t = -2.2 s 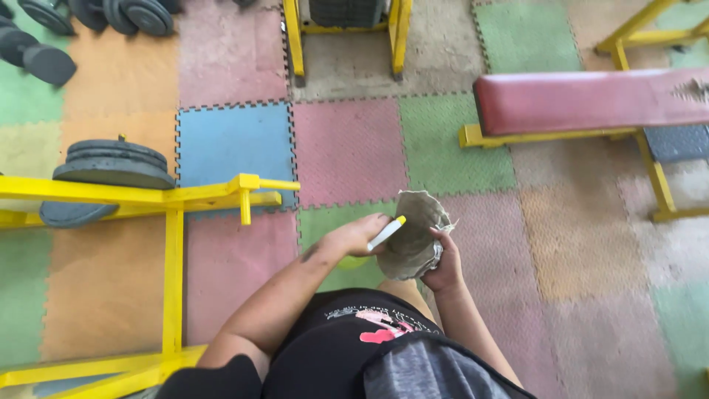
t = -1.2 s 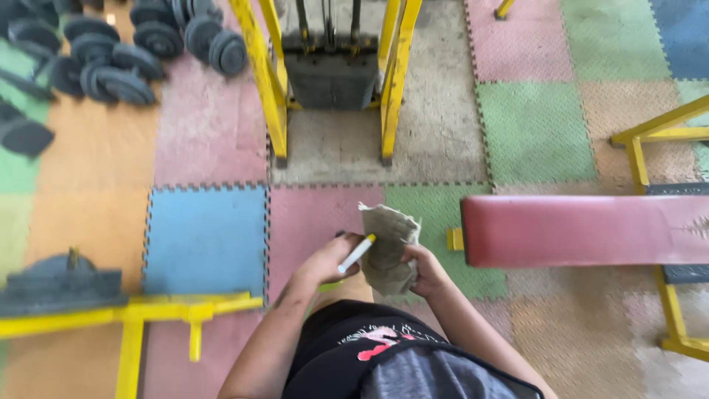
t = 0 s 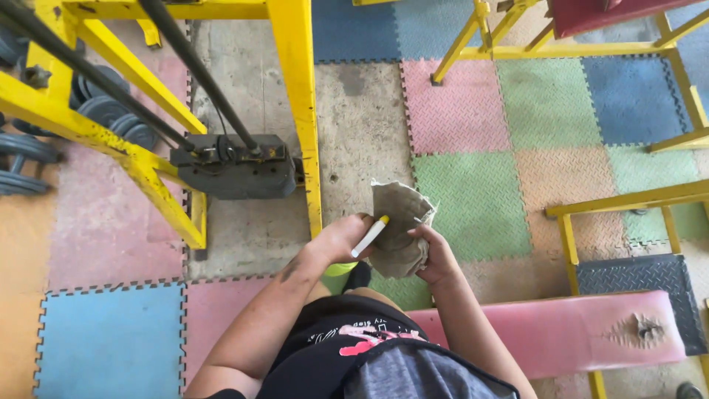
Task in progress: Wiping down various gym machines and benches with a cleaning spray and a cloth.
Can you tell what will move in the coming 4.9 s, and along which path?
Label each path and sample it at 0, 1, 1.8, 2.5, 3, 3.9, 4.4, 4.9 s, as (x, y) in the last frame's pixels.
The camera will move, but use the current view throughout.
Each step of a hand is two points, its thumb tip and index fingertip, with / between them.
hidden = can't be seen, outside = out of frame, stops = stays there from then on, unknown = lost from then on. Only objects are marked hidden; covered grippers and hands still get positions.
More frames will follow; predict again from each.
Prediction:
yellow-green spray bottle with white head: (361, 245) (414, 75) (331, 20) (325, 41) (326, 29) (328, 44) (327, 50) (328, 43)
dirty grey-white cleaning cloth: (400, 228) (441, 74) outside outside outside outside outside (247, 4)
left hand: (371, 250)/(375, 229) (418, 82)/(423, 60) (328, 15)/outside (322, 39)/(298, 25) (326, 28)/(296, 14) (333, 43)/(296, 26) (333, 49)/(293, 26) (328, 42)/(287, 26)
right hand: (413, 227)/(395, 222) (454, 70)/(435, 72) outside (306, 28)/(272, 9) (261, 28)/(231, 14) (315, 17)/(287, 14) (327, 21)/(302, 21) (287, 27)/(259, 25)

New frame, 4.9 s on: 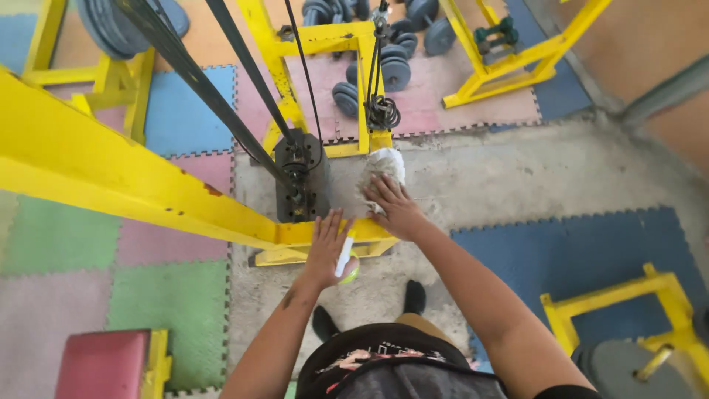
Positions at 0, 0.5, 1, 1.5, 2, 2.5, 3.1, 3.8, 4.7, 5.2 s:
yellow-green spray bottle with white head: (347, 260) (358, 254) (357, 252) (359, 255) (356, 257) (352, 263) (315, 272) (317, 260) (327, 257) (327, 257)
dirty grey-white cleaning cloth: (382, 175) (379, 164) (378, 175) (382, 195) (387, 211) (394, 208) (384, 215) (361, 221) (370, 221) (320, 227)
left hand: (356, 260)/(352, 215) (366, 248)/(349, 213) (368, 247)/(344, 215) (369, 250)/(349, 214) (367, 254)/(352, 214) (362, 266)/(353, 223) (327, 267)/(302, 230) (326, 256)/(301, 226) (334, 255)/(301, 232) (337, 258)/(303, 230)
right hand: (369, 216)/(365, 188) (365, 206)/(361, 180) (372, 209)/(361, 187) (381, 229)/(370, 213) (398, 240)/(377, 223) (385, 236)/(367, 214) (385, 243)/(357, 225) (366, 253)/(336, 227) (351, 233)/(347, 213) (321, 226)/(325, 220)

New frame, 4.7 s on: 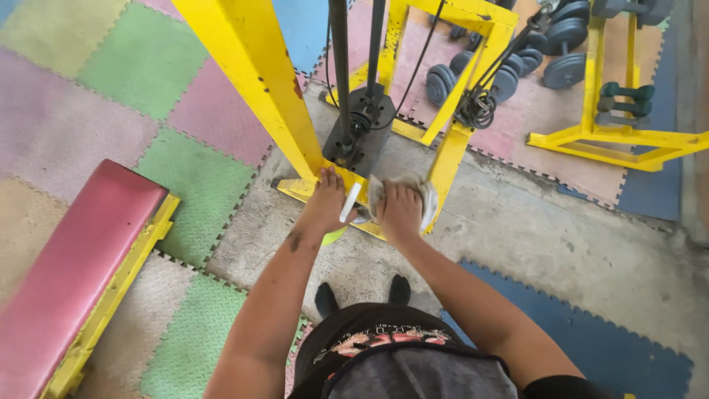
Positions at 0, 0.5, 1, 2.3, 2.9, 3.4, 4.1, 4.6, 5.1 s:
yellow-green spray bottle with white head: (346, 211) (346, 210) (347, 212) (426, 275) (521, 304) (498, 250) (469, 194) (479, 187) (484, 177)
dirty grey-white cleaning cloth: (403, 199) (354, 180) (395, 200) (462, 263) (547, 300) (527, 275) (504, 191) (498, 76) (490, 33)
left hand: (353, 212)/(335, 176) (354, 216)/(338, 175) (351, 218)/(340, 175) (432, 281)/(423, 261) (521, 316)/(524, 273) (504, 257)/(511, 224) (475, 190)/(467, 163) (485, 185)/(464, 154) (492, 178)/(462, 157)
right hand: (380, 200)/(387, 181) (356, 180)/(362, 177) (379, 209)/(381, 190) (494, 260)/(469, 249) (576, 301)/(551, 284) (561, 270)/(537, 259) (535, 175)/(508, 171) (498, 90)/(496, 83) (474, 65)/(464, 45)

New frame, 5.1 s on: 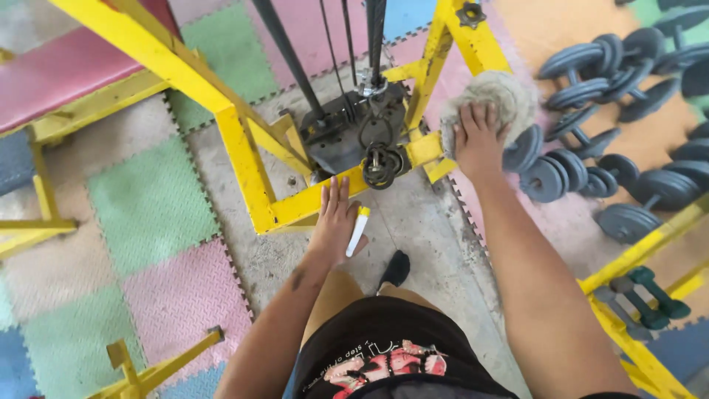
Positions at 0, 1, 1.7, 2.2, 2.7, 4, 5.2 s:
yellow-green spray bottle with white head: (357, 233) (367, 231) (378, 223) (383, 227) (384, 228) (427, 232) (488, 150)
dirty grey-white cleaning cloth: (490, 111) (461, 133) (445, 129) (435, 131) (462, 138) (496, 83) (483, 66)
left hand: (364, 240)/(354, 200) (371, 240)/(359, 208) (384, 229)/(363, 204) (395, 222)/(365, 194) (396, 224)/(367, 196) (434, 232)/(410, 203) (498, 148)/(490, 118)
right hand: (452, 130)/(459, 104) (437, 154)/(435, 129) (424, 129)/(428, 128) (423, 132)/(427, 133) (446, 144)/(435, 124) (476, 102)/(510, 70) (484, 59)/(478, 68)

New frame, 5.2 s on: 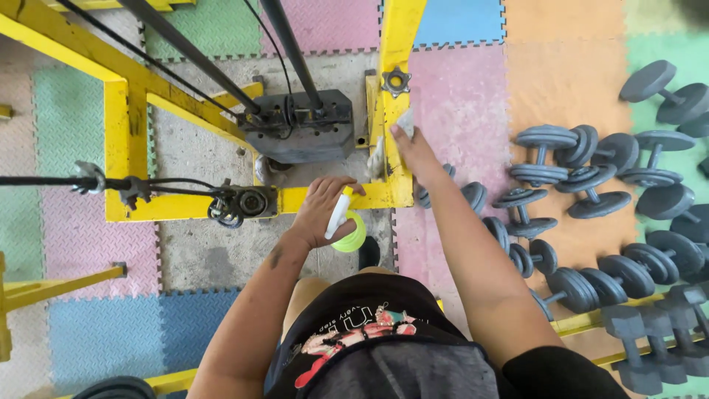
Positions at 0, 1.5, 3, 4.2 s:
yellow-green spray bottle with white head: (343, 223) (348, 221) (344, 225) (224, 327)
dirty grey-white cleaning cloth: (400, 129) (395, 145) (380, 153) (307, 179)
left hand: (354, 224)/(359, 192) (359, 228)/(364, 188) (355, 230)/(355, 192) (234, 322)/(228, 297)
right hand: (396, 124)/(402, 125) (381, 184)/(393, 152) (368, 189)/(364, 168) (295, 202)/(298, 179)

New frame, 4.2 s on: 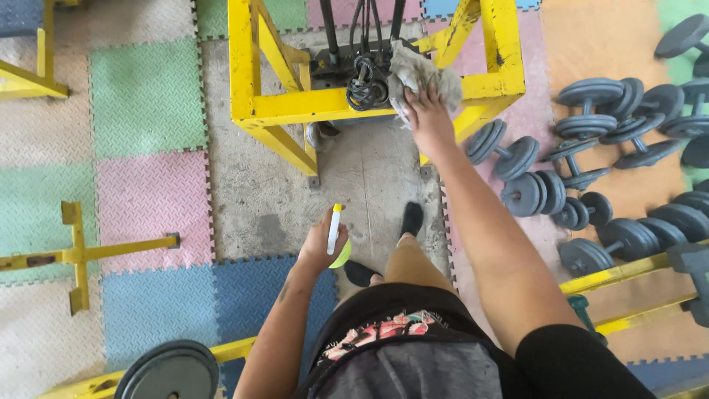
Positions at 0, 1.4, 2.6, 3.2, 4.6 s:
yellow-green spray bottle with white head: (336, 237) (312, 306) outside outside outside
dirty grey-white cleaning cloth: (421, 82) (300, 276) outside outside outside
left hand: (345, 232)/(337, 209) (319, 303)/(309, 299) outside outside outside
right hand: (408, 107)/(409, 86) (309, 252)/(294, 267) outside outside outside

